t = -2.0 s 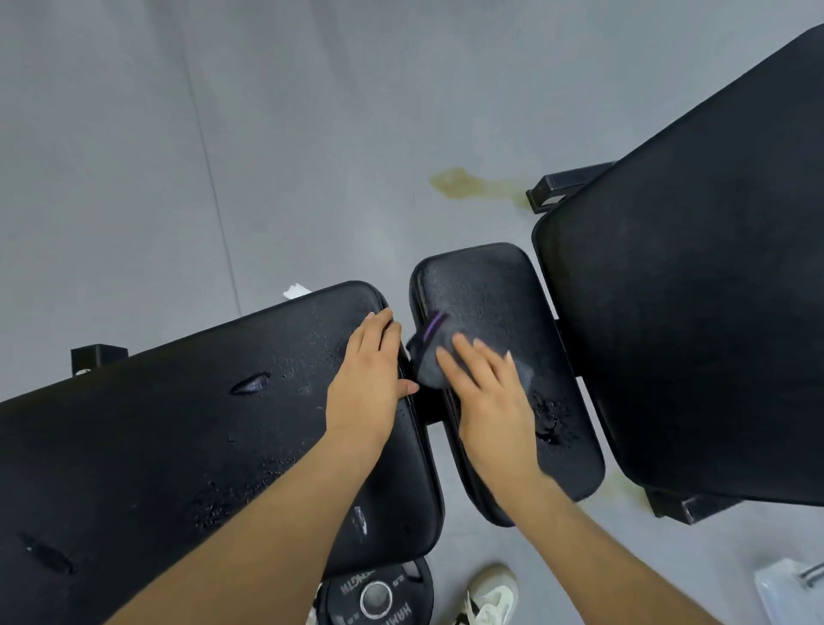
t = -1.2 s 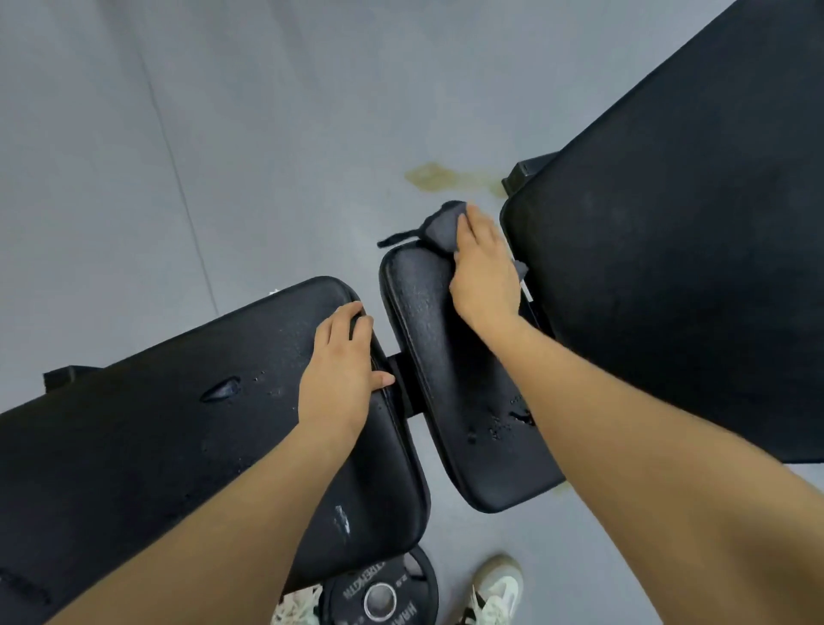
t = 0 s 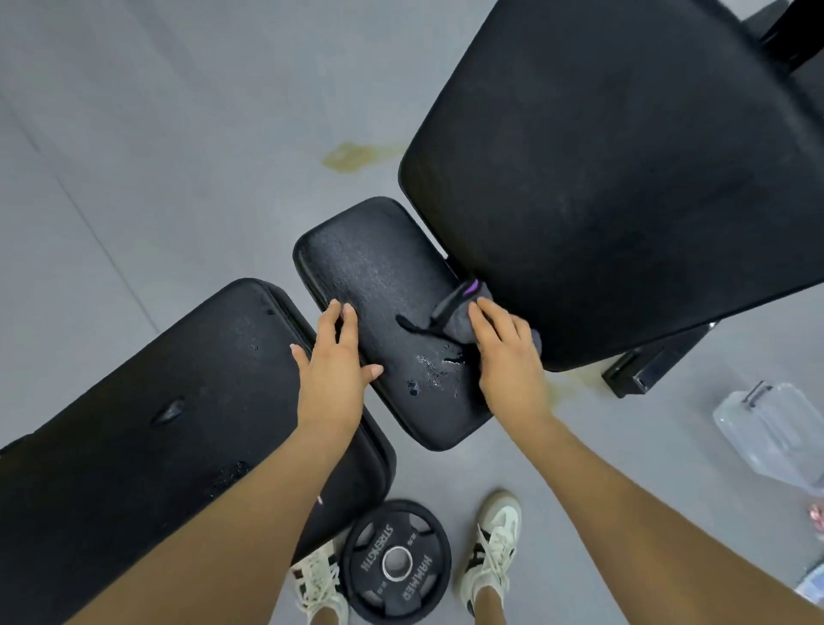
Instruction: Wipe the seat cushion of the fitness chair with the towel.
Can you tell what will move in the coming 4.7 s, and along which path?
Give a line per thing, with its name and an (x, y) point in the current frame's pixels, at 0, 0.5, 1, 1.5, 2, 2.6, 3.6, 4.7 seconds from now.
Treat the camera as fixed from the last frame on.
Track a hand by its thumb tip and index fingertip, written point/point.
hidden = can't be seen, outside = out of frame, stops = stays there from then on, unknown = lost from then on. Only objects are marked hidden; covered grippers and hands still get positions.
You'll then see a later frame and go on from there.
dark gray towel with purple trim: (479, 320) (444, 397) (456, 396) (447, 379) (369, 262) (415, 428) (448, 395) (342, 318)
left hand: (375, 363)/(344, 302) (373, 369)/(346, 308) (362, 408)/(331, 348) (363, 406)/(336, 348) (364, 406)/(336, 347) (369, 452)/(343, 403) (381, 401)/(380, 364) (311, 389)/(263, 317)
right hand: (495, 357)/(479, 308) (447, 431)/(433, 385) (459, 424)/(451, 378) (462, 399)/(442, 362) (379, 274)/(351, 249) (449, 440)/(405, 426) (429, 420)/(421, 374) (343, 345)/(315, 310)

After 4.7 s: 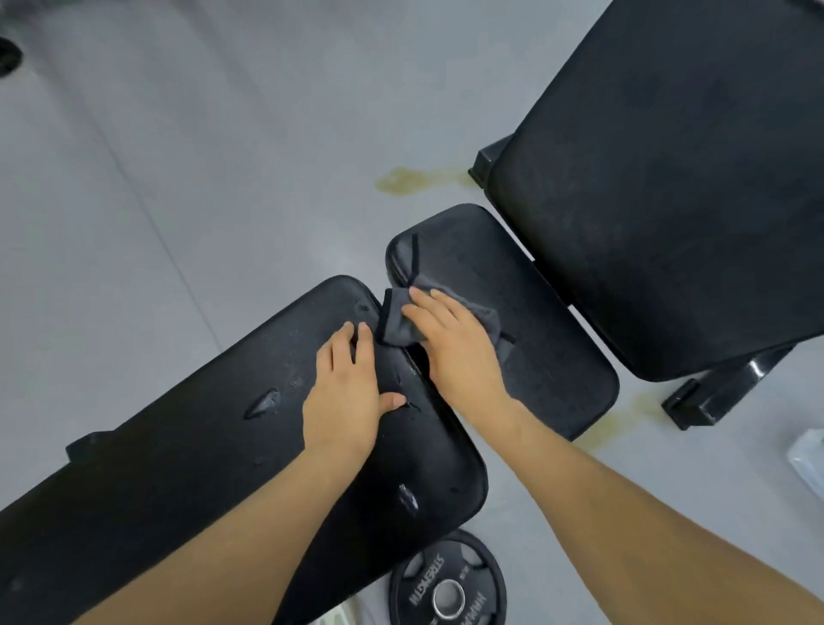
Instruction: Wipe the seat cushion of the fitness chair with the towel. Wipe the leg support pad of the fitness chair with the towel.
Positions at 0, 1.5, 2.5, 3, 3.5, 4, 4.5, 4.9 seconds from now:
dark gray towel with purple trim: (435, 317) (436, 410) (382, 342) (380, 352) (377, 357) (342, 311) (328, 321) (345, 305)
left hand: (406, 386)/(362, 311) (340, 459)/(312, 390) (328, 463)/(299, 387) (326, 464)/(300, 387) (327, 465)/(298, 388) (316, 419)/(295, 373) (323, 324)/(318, 306) (351, 303)/(346, 282)
right hand: (434, 344)/(410, 308) (445, 434)/(439, 386) (400, 355)/(386, 315) (408, 368)/(388, 322) (404, 374)/(384, 329) (363, 318)/(364, 278) (401, 365)/(397, 334) (405, 367)/(397, 329)

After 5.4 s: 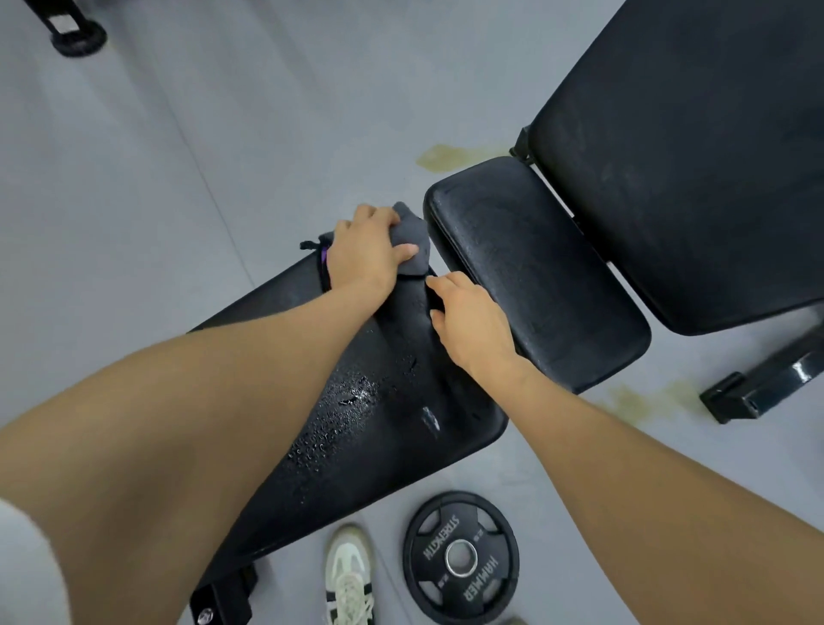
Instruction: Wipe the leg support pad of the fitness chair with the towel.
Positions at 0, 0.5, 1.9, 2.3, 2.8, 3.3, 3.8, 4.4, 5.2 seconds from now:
dark gray towel with purple trim: (389, 245) (388, 243) (316, 297) (434, 336) (455, 367) (477, 397) (462, 414) (455, 423) (398, 373)
left hand: (407, 240)/(395, 219) (394, 236)/(383, 228) (321, 301)/(305, 288) (442, 333)/(429, 314) (473, 369)/(466, 342) (496, 390)/(489, 365) (477, 408)/(467, 383) (473, 417)/(458, 395) (407, 373)/(394, 355)
right hand: (435, 304)/(429, 270) (435, 302)/(431, 270) (442, 318)/(449, 287) (490, 338)/(478, 320) (537, 364)/(533, 327) (536, 370)/(534, 325) (540, 375)/(534, 325) (541, 376)/(535, 329) (489, 404)/(484, 374)

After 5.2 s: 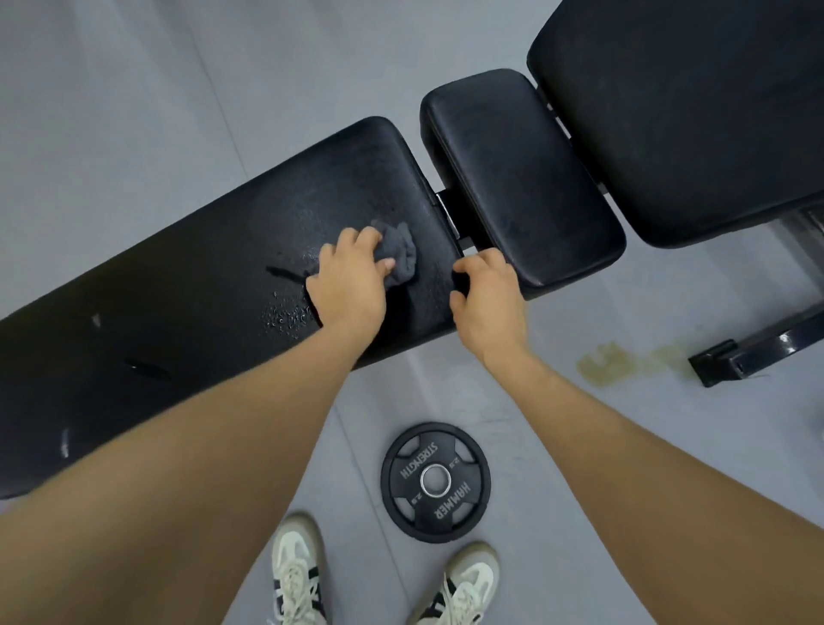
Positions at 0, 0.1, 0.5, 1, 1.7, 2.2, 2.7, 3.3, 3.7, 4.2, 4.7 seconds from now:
dark gray towel with purple trim: (377, 256) (375, 293) (333, 245) (298, 249) (339, 265) (336, 289) (290, 308) (284, 289) (268, 262) (280, 218) (263, 186)
left hand: (385, 255)/(376, 241) (384, 292)/(372, 275) (337, 243)/(329, 230) (301, 248)/(292, 234) (314, 256)/(336, 250) (237, 324)/(217, 271) (240, 326)/(224, 269) (240, 324)/(225, 270) (241, 325)/(226, 273) (215, 260)/(197, 223) (217, 259)/(199, 221)
right hand: (459, 288)/(458, 264) (461, 289)/(459, 262) (465, 292)/(459, 267) (468, 291)/(459, 263) (348, 286)/(346, 231) (334, 316)/(337, 268) (296, 340)/(286, 292) (315, 306)/(282, 265) (268, 291)/(262, 251) (291, 251)/(279, 208) (275, 206)/(257, 166)

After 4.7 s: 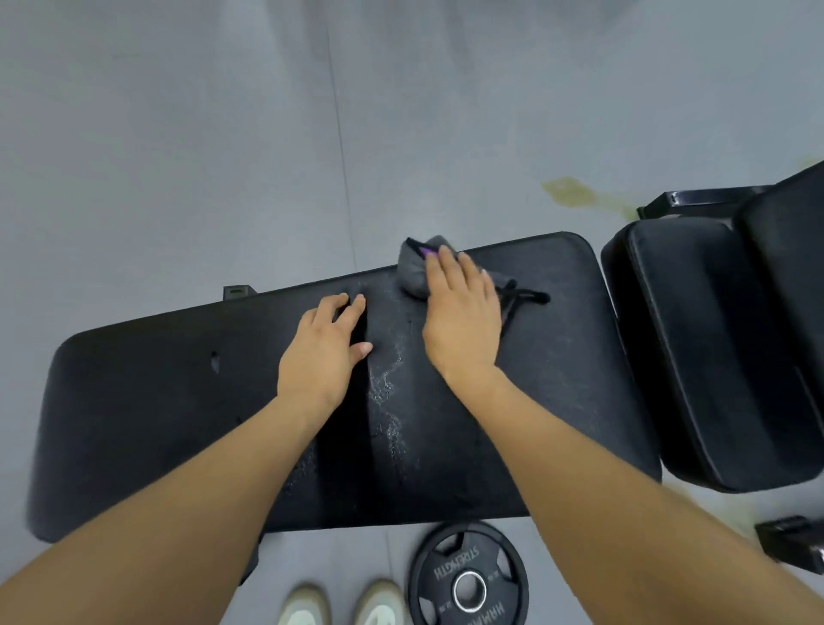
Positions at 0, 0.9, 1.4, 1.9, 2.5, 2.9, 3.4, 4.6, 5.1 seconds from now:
dark gray towel with purple trim: (438, 272) (461, 276) (466, 302) (472, 332) (430, 370) (420, 430) (398, 470) (390, 481) (402, 482)
left hand: (366, 336)/(356, 287) (297, 362)/(289, 311) (295, 362)/(289, 310) (297, 363)/(292, 313) (301, 361)/(296, 316) (298, 431)/(313, 387) (329, 460)/(354, 436) (323, 487)/(338, 450) (258, 489)/(267, 441)
right hand: (444, 297)/(437, 250) (466, 294)/(464, 252) (483, 314)/(473, 276) (484, 351)/(484, 308) (435, 387)/(433, 339) (434, 452)/(420, 401) (404, 485)/(403, 447) (390, 506)/(400, 459) (399, 511)/(411, 469)

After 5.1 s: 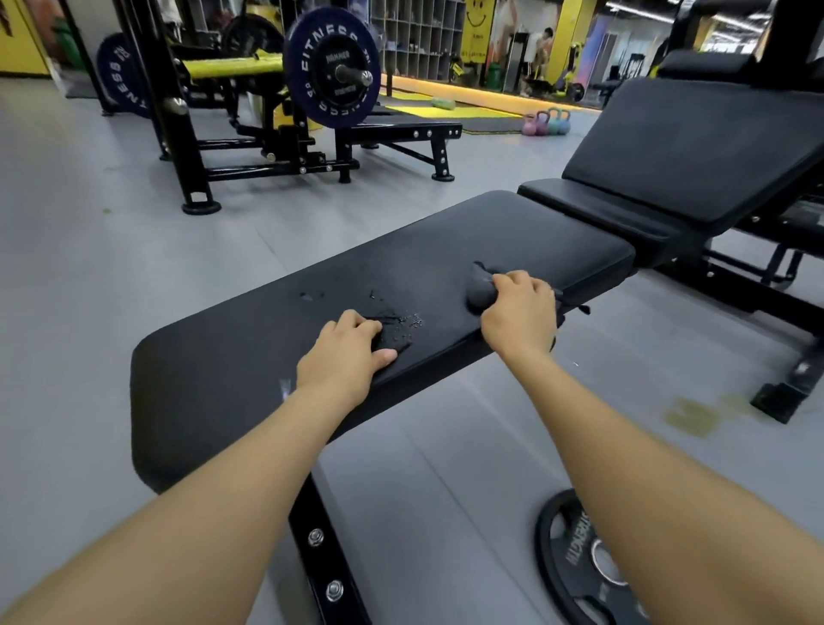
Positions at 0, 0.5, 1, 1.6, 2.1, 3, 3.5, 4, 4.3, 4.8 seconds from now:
dark gray towel with purple trim: (494, 291) (487, 291) (491, 285) (448, 299) (390, 329) (345, 268) (334, 264) (322, 266) (330, 292) (262, 301)
left hand: (392, 341)/(379, 319) (392, 342)/(379, 321) (393, 342)/(380, 320) (390, 342)/(380, 317) (343, 332)/(338, 305) (310, 333)/(305, 305) (310, 332)/(306, 307) (310, 331)/(306, 305) (312, 331)/(306, 306) (261, 348)/(240, 319)
right hand: (505, 307)/(495, 287) (501, 302)/(486, 277) (508, 293)/(490, 269) (460, 302)/(445, 278) (407, 319)/(386, 308) (367, 271)/(349, 261) (358, 268)/(343, 263) (343, 268)/(325, 259) (351, 291)/(328, 275) (281, 301)/(264, 298)

